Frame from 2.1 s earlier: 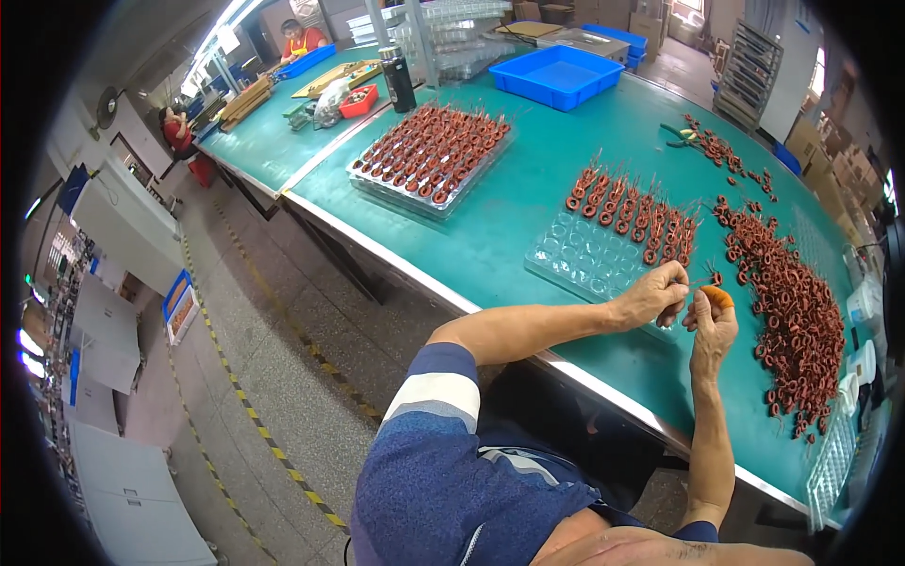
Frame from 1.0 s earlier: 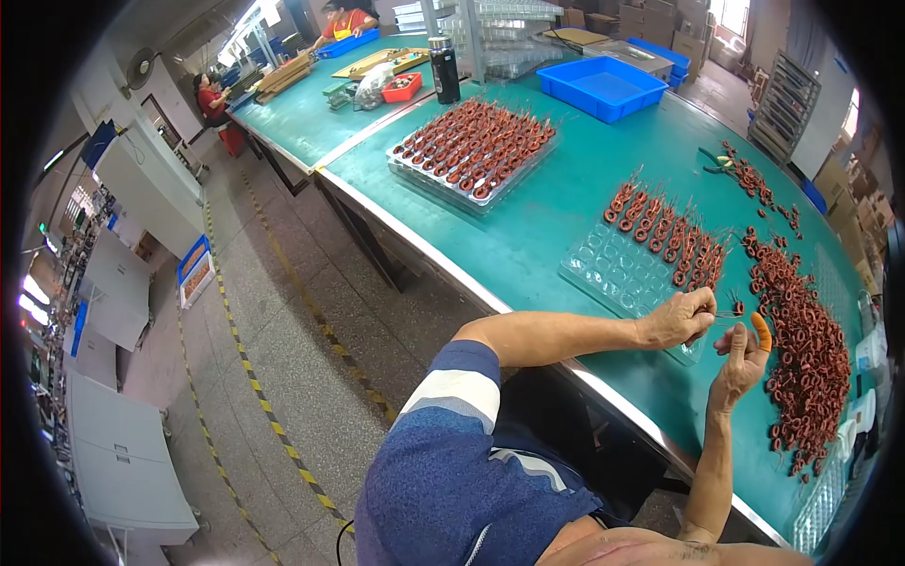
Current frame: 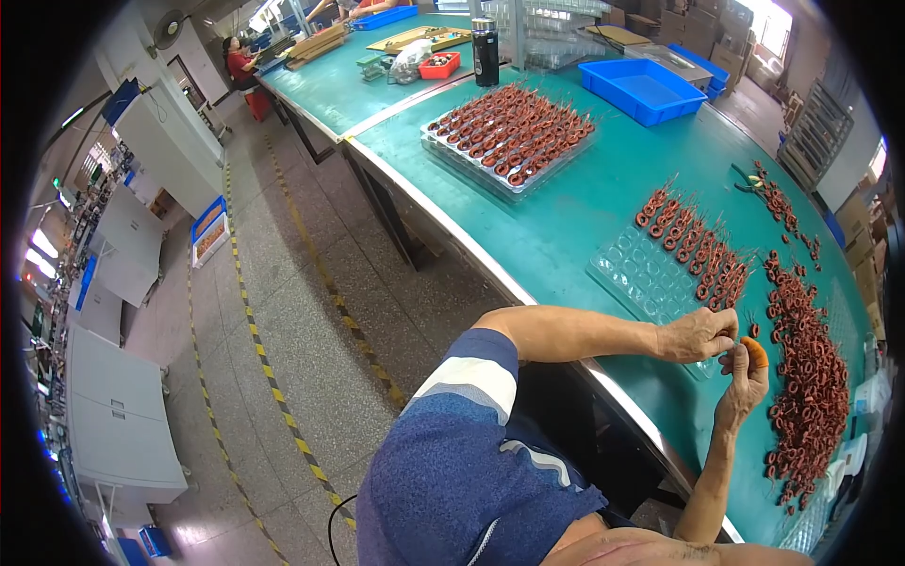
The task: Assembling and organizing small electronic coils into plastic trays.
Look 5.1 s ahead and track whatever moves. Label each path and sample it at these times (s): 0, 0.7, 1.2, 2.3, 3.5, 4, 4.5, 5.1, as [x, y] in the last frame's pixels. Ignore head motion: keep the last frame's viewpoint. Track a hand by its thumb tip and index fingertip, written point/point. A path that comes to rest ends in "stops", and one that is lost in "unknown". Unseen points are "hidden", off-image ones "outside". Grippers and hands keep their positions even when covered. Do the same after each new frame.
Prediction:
red wire-wound ring coil: hidden [739, 300] [695, 277] hidden hidden [689, 279] stops
red wire-wound ring coil: [754, 330] [754, 330] [754, 330] [754, 330] [766, 339] [734, 322] [726, 327] [715, 333]
left hand: [729, 344]/[728, 333] [691, 410]/[696, 406] [692, 426]/[692, 421] [681, 412]/[682, 409] [699, 423]/[704, 419] [731, 337]/[739, 308] [730, 352]/[731, 345] [732, 321]/[729, 332]
right hand: [742, 348]/[743, 339] [766, 312]/[762, 307] [714, 275]/[713, 269] [755, 290]/[764, 273] [760, 339]/[767, 331] [749, 316]/[745, 310] [750, 327]/[739, 324] [739, 330]/[746, 325]

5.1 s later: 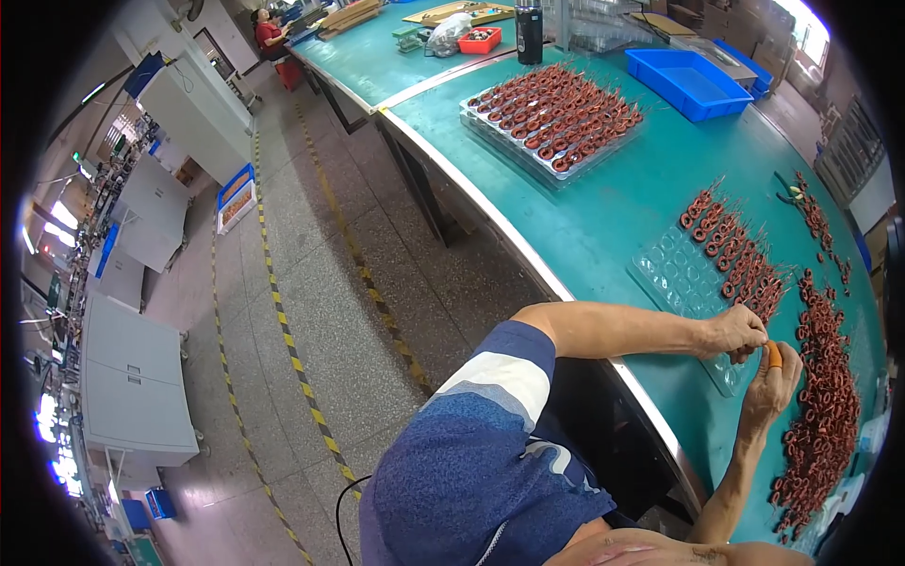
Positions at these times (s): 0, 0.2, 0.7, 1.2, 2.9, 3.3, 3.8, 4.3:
red wire-wound ring coil: [747, 348] [749, 346] [754, 351] [761, 316] [764, 350] [749, 360] hidden hidden
left hand: [764, 338]/[760, 349] [766, 334]/[759, 345] [771, 332]/[767, 343] [767, 326]/[772, 321] [773, 328]/[758, 355] [771, 348]/[762, 357] [761, 352]/[762, 351] [766, 346]/[764, 341]
right hand: [770, 349]/[777, 345] [781, 346]/[777, 343] [792, 351]/[785, 340] [794, 350]/[782, 334] [787, 357]/[785, 345] [793, 353]/[785, 346] [783, 357]/[778, 348] [799, 361]/[791, 349]

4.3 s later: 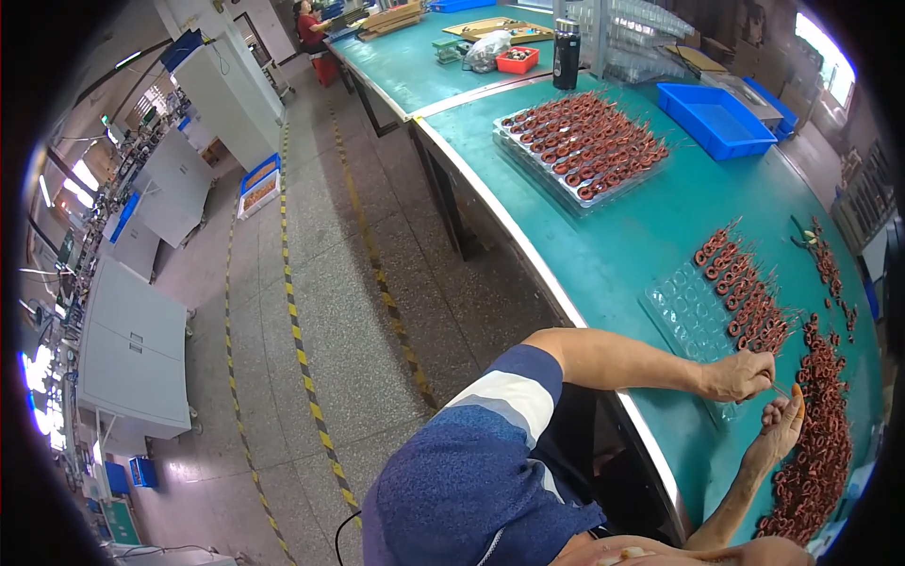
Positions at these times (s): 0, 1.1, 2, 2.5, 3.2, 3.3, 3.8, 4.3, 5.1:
red wire-wound ring coil: hidden [750, 396] hidden hidden [759, 396] [762, 393] hidden hidden [790, 387]
left hand: [765, 384]/[765, 379] [738, 418]/[746, 391] [743, 394]/[750, 391] [739, 401]/[749, 397] [758, 396]/[761, 388] [758, 392]/[762, 386] [761, 384]/[760, 391] [752, 368]/[756, 363] [749, 384]/[750, 380]
right hand: [797, 402]/[790, 389] [764, 393]/[755, 398] [766, 390]/[757, 394] [763, 391]/[752, 402] [776, 402]/[765, 403] [777, 401]/[765, 402] [776, 391]/[773, 372] [782, 382]/[772, 366] [761, 389]/[768, 380]

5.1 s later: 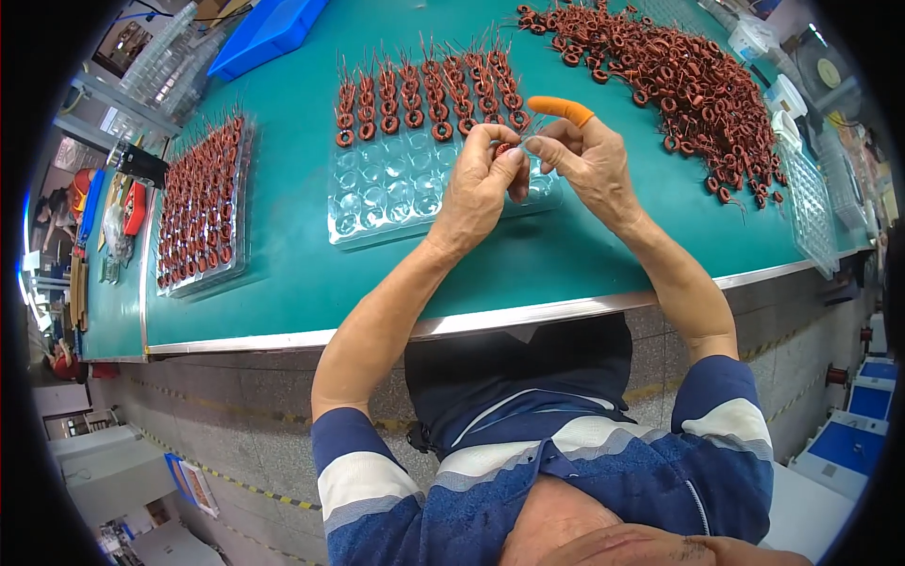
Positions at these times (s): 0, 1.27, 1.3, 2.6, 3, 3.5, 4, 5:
red wire-wound ring coil: [505, 151] [404, 126] [404, 128] [413, 143] stops
red wire-wound ring coil: hidden hidden hidden [617, 74] [610, 72] [595, 88] [551, 147] [540, 148]
left hand: [518, 149]/[517, 141] [571, 210]/[579, 190] [572, 211]/[580, 192] outside outside [365, 276]/[329, 248] [564, 168]/[538, 148] [547, 129]/[552, 141]
right hand: [532, 139]/[531, 118] [417, 100]/[419, 95] [414, 104]/[418, 99] [618, 75]/[608, 59] [615, 78]/[610, 70] [606, 86]/[599, 68] [577, 120]/[564, 110] [587, 112]/[572, 118]

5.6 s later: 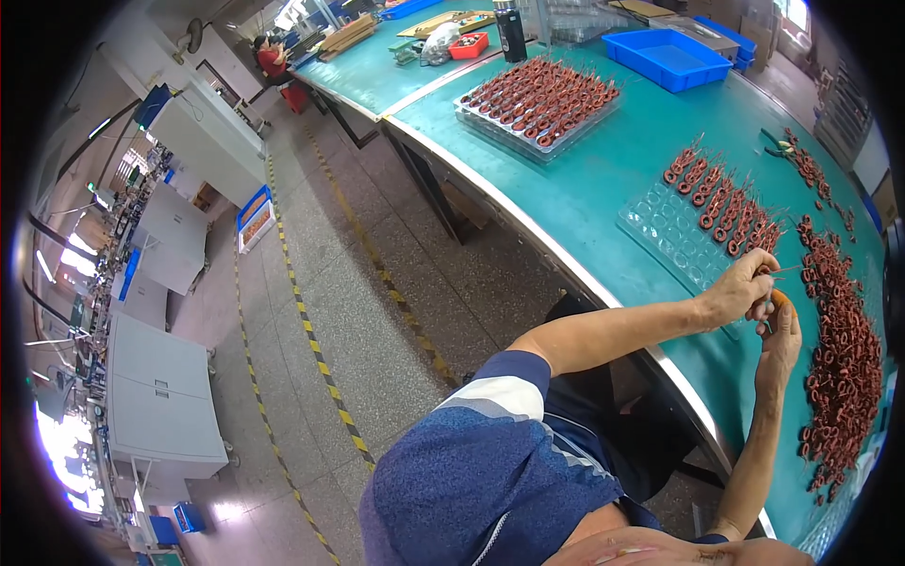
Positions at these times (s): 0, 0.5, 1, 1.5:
red wire-wound ring coil: [761, 275] [769, 295] [754, 311] [766, 306]
left hand: [770, 277]/[775, 275] [771, 302]/[775, 296] [769, 282]/[756, 317] [770, 311]/[768, 310]

